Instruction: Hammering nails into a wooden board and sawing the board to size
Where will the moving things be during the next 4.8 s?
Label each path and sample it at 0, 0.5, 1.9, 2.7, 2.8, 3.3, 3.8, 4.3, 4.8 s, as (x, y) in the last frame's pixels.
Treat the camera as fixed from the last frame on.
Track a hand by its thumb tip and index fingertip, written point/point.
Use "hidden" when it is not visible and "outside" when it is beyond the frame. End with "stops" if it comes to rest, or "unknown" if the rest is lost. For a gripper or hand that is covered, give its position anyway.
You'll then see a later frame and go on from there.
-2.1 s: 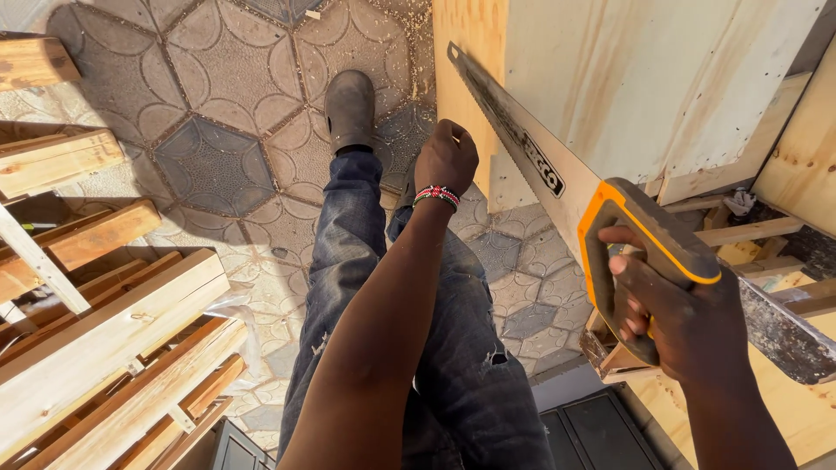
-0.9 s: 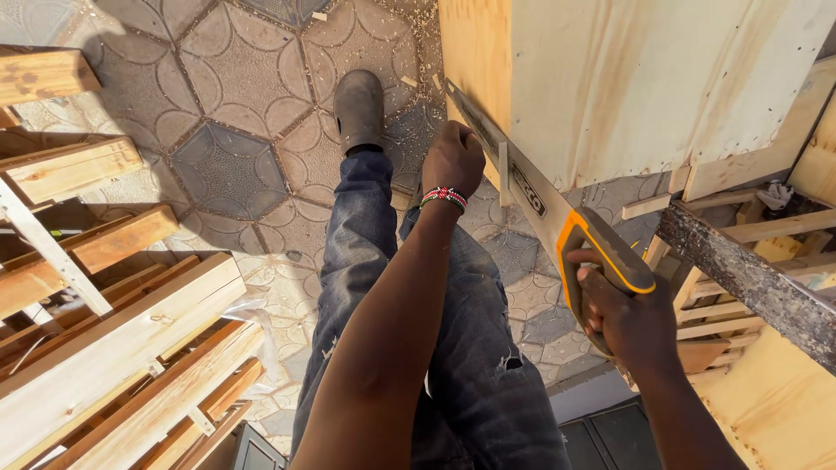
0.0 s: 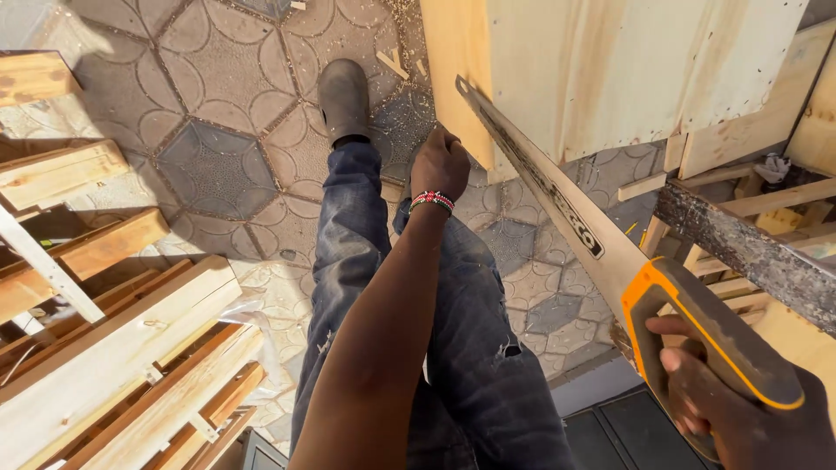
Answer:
hand saw with orange and black handle: (604, 255) (587, 227) (538, 201) hidden hidden hidden hidden hidden hidden
left hand: (454, 145)/(458, 150) (449, 153)/(453, 154) (421, 175)/(410, 166) outside outside unknown
right hand: (660, 337)/(642, 318) (647, 322)/(627, 295) (569, 266)/(558, 250) unknown

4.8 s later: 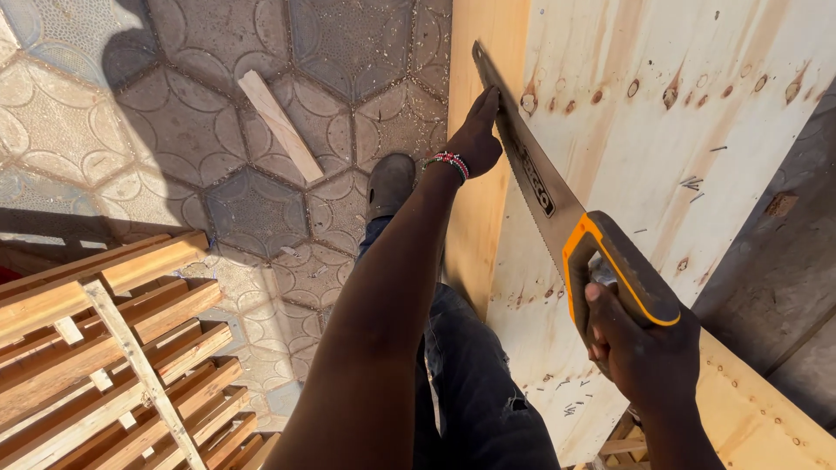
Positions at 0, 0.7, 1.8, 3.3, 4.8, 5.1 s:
hand saw with orange and black handle: (559, 215) (574, 231) (517, 228) (535, 301) (533, 364) (501, 331)
left hand: (482, 138)/(497, 83) (485, 180)/(506, 115) (478, 210)/(489, 163) (482, 269)/(501, 225) (479, 308)/(502, 266) (473, 299)/(488, 255)
right hand: (595, 289)/(608, 336) (624, 320)/(627, 339) (545, 299)/(551, 344) (557, 369)/(573, 418) (555, 413)/(570, 458) (521, 376)/(539, 415)

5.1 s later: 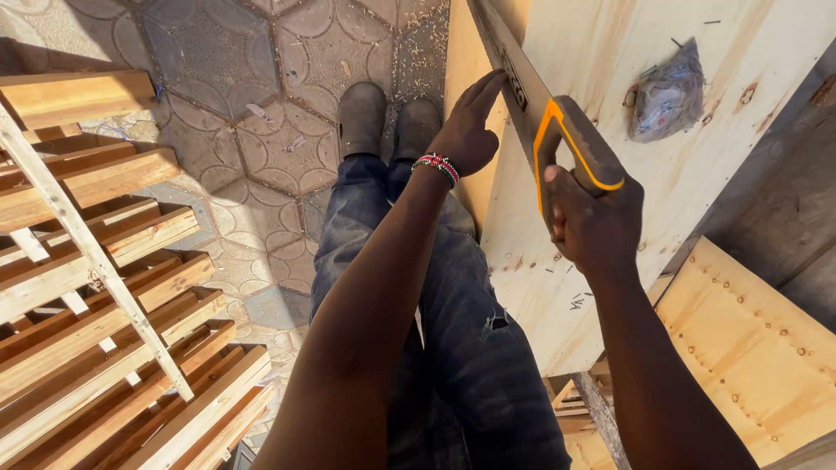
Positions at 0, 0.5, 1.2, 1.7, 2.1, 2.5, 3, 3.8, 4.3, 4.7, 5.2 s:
hand saw with orange and black handle: (533, 102) (535, 108) (527, 156) (519, 177) (541, 203) (540, 215) (543, 230) (507, 238) (513, 256) (517, 281) (517, 298)
left hand: (483, 143)/(507, 78) (489, 152)/(517, 92) (490, 175)/(506, 113) (484, 191)/(499, 135) (481, 201)/(503, 139) (475, 204)/(503, 149) (480, 213)/(510, 158) (479, 216)/(492, 164) (476, 234)/(492, 184) (472, 247)/(493, 202) (470, 264)/(491, 224)
right hand: (555, 175)/(578, 222) (565, 178)/(587, 223) (558, 215)/(558, 259) (547, 239)/(550, 278) (576, 276)/(576, 293) (562, 283)/(586, 331) (564, 304)/(584, 351) (526, 289)/(533, 321) (532, 310)/(540, 344) (536, 337)/(539, 369) (534, 349)/(536, 383)

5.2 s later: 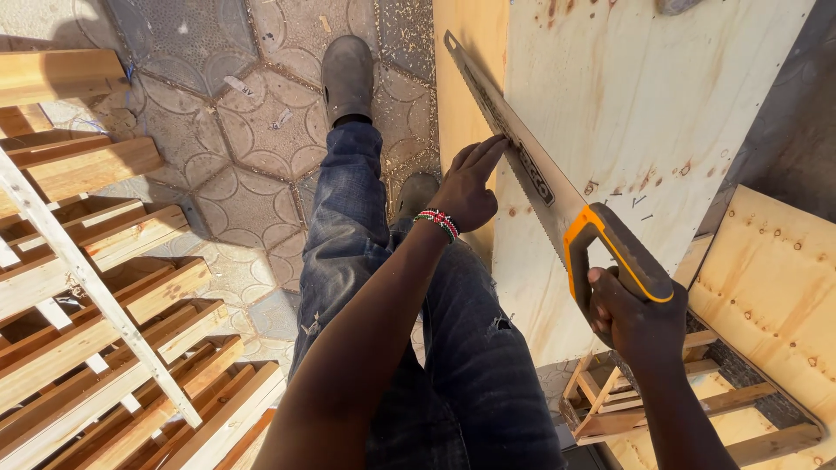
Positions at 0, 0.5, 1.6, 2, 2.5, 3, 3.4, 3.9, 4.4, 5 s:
hand saw with orange and black handle: (554, 198) (543, 208) (507, 220) (533, 212) (536, 215) (520, 199) (532, 205) (786, 289) (720, 134) (723, 101)
left hand: (487, 191)/(506, 139) (484, 209)/(504, 158) (481, 244)/(490, 194) (497, 233)/(506, 180) (493, 245)/(508, 193) (491, 224)/(498, 173) (472, 224)/(475, 187) (518, 277)/(474, 252) (579, 200)/(585, 177) (580, 173)/(578, 166)
right hand: (584, 261)/(594, 302) (571, 274)/(580, 313) (530, 277)/(534, 273) (560, 283)/(567, 315) (566, 290)/(572, 314) (553, 260)/(567, 290) (576, 278)/(593, 312) (814, 421)/(806, 431) (673, 186)/(723, 174) (624, 175)/(682, 135)

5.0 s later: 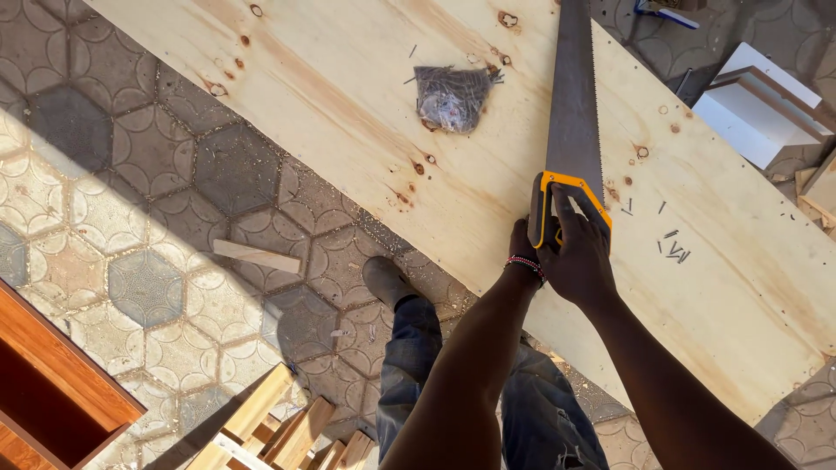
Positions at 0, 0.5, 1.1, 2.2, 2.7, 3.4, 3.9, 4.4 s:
hand saw with orange and black handle: (572, 131) (545, 152) (559, 171) stops
metal claw hammer: hidden hidden (726, 171) (726, 171) (726, 171) (726, 171) (684, 157) (753, 181)
left hand: (551, 238)/(547, 232) (411, 315)/(407, 307) (529, 469)/(526, 454) outside outside (737, 253)/(729, 256) (764, 251)/(761, 252) (765, 247)/(760, 249)
right hand: (540, 244)/(554, 186) (497, 287)/(496, 250) (668, 453)/(643, 433) outside/(821, 447) unknown

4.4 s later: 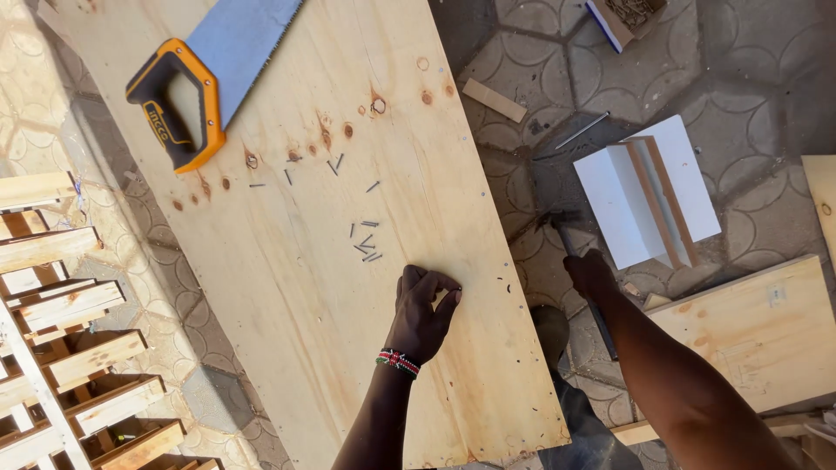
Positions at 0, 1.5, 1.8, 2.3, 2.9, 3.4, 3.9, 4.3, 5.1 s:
metal claw hammer: (575, 258) outside outside outside outside outside outside outside outside
left hand: (458, 293)/(453, 293) outside outside outside outside outside outside outside outside
right hand: (567, 270)/(576, 273) outside outside outside outside outside outside outside outside

